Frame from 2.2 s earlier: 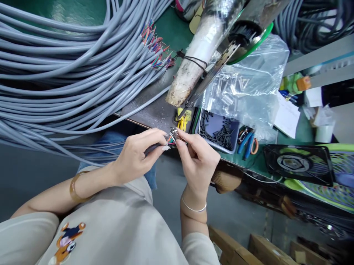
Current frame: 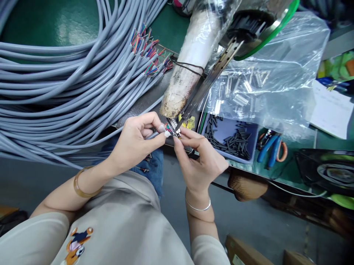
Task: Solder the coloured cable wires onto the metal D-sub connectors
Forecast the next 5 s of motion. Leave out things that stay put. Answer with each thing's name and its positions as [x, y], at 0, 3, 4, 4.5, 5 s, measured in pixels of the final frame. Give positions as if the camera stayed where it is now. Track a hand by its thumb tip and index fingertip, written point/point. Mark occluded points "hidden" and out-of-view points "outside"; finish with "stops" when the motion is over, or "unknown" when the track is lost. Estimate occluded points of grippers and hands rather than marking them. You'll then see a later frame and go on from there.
grey cable with coloured wires: hidden [93, 108] [136, 147] [147, 156] [151, 157]
thin silver solder wire: hidden [256, 206] [209, 146] [201, 136] [194, 126]
left hand: [171, 135]/[160, 135] [100, 111]/[94, 107] [148, 147]/[152, 139] [162, 157]/[167, 149] [164, 162]/[166, 159]
right hand: [175, 139]/[177, 144] outside/[230, 223] [219, 168]/[208, 161] [170, 157]/[167, 160] [173, 152]/[170, 153]

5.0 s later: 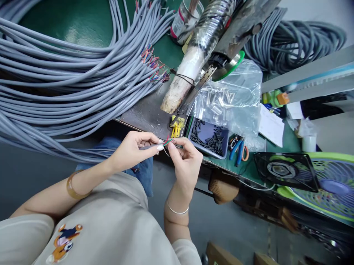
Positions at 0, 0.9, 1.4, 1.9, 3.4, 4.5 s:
left hand: [163, 150]/[163, 148] [161, 145]/[162, 146] [162, 148]/[163, 148] [162, 148]/[162, 148] [163, 150]/[163, 146] [160, 151]/[153, 147]
right hand: [169, 143]/[166, 145] [168, 143]/[166, 144] [166, 144]/[167, 149] [167, 144]/[166, 146] [165, 145]/[165, 149] [162, 151]/[159, 153]

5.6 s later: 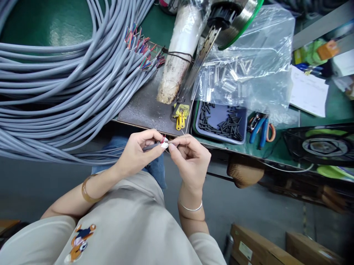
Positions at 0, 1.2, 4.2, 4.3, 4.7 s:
grey cable with coloured wires: [153, 146] [151, 139] [110, 150] [119, 143] [137, 137]
metal D-sub connector: hidden hidden [222, 109] [221, 108] [241, 115]
thin silver solder wire: [192, 110] [192, 112] hidden hidden [227, 152]
left hand: [170, 146]/[164, 146] [170, 138]/[157, 141] [115, 153]/[116, 154] [124, 145]/[123, 146] [151, 136]/[143, 137]
right hand: [168, 144]/[167, 147] [179, 143]/[174, 136] [224, 115]/[226, 116] [220, 113]/[223, 114] [241, 122]/[246, 122]

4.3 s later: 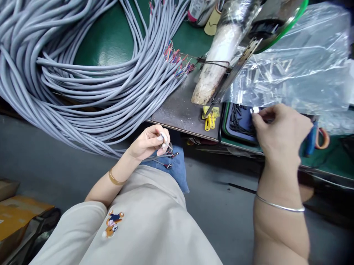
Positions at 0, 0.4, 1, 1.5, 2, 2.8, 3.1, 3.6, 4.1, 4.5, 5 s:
grey cable with coloured wires: [159, 138] [173, 135] [172, 147] [167, 148] [185, 135] [190, 125] stops
metal D-sub connector: [255, 110] [282, 116] [220, 146] [210, 138] [216, 130] [209, 122] [209, 120] [208, 122] [209, 119] [209, 119] [207, 121]
thin silver solder wire: hidden [265, 155] [249, 122] [240, 124] [242, 116] [240, 111] [239, 110] [241, 111] [238, 108] stops
left hand: [166, 139]/[160, 141] [188, 133]/[177, 135] [176, 148]/[172, 151] [169, 149]/[164, 153] [200, 138]/[184, 140] [202, 125]/[194, 128] [204, 124]/[194, 127] [204, 126]/[194, 128] [204, 123]/[195, 125] [205, 122]/[197, 125] [203, 125]/[195, 127]
right hand: [254, 116]/[257, 117] [282, 123]/[289, 124] [227, 148]/[237, 153] [206, 152]/[208, 148] [217, 142]/[218, 140] [210, 131]/[214, 134] [211, 129]/[215, 132] [210, 131]/[214, 135] [209, 128]/[214, 132] [208, 128]/[211, 131] [209, 128]/[214, 132]

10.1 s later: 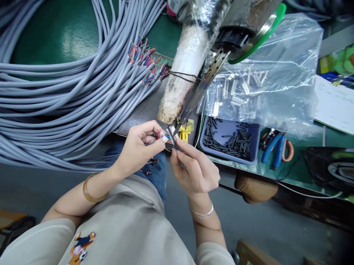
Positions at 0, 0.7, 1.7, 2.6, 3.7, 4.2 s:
grey cable with coloured wires: [155, 139] [156, 149] [156, 137] [155, 137] [155, 157] [151, 160]
metal D-sub connector: [172, 138] [177, 146] [172, 132] [172, 132] [179, 155] [176, 150]
thin silver solder wire: [200, 129] [207, 133] hidden hidden hidden [215, 146]
left hand: [173, 141]/[162, 141] [176, 156]/[162, 151] [170, 138]/[159, 138] [176, 142]/[161, 139] [175, 163]/[171, 154] [171, 162]/[167, 162]
right hand: [172, 149]/[173, 154] [191, 151]/[190, 151] [177, 145]/[177, 149] [175, 144]/[175, 145] [182, 150]/[187, 159] [200, 169]/[199, 166]

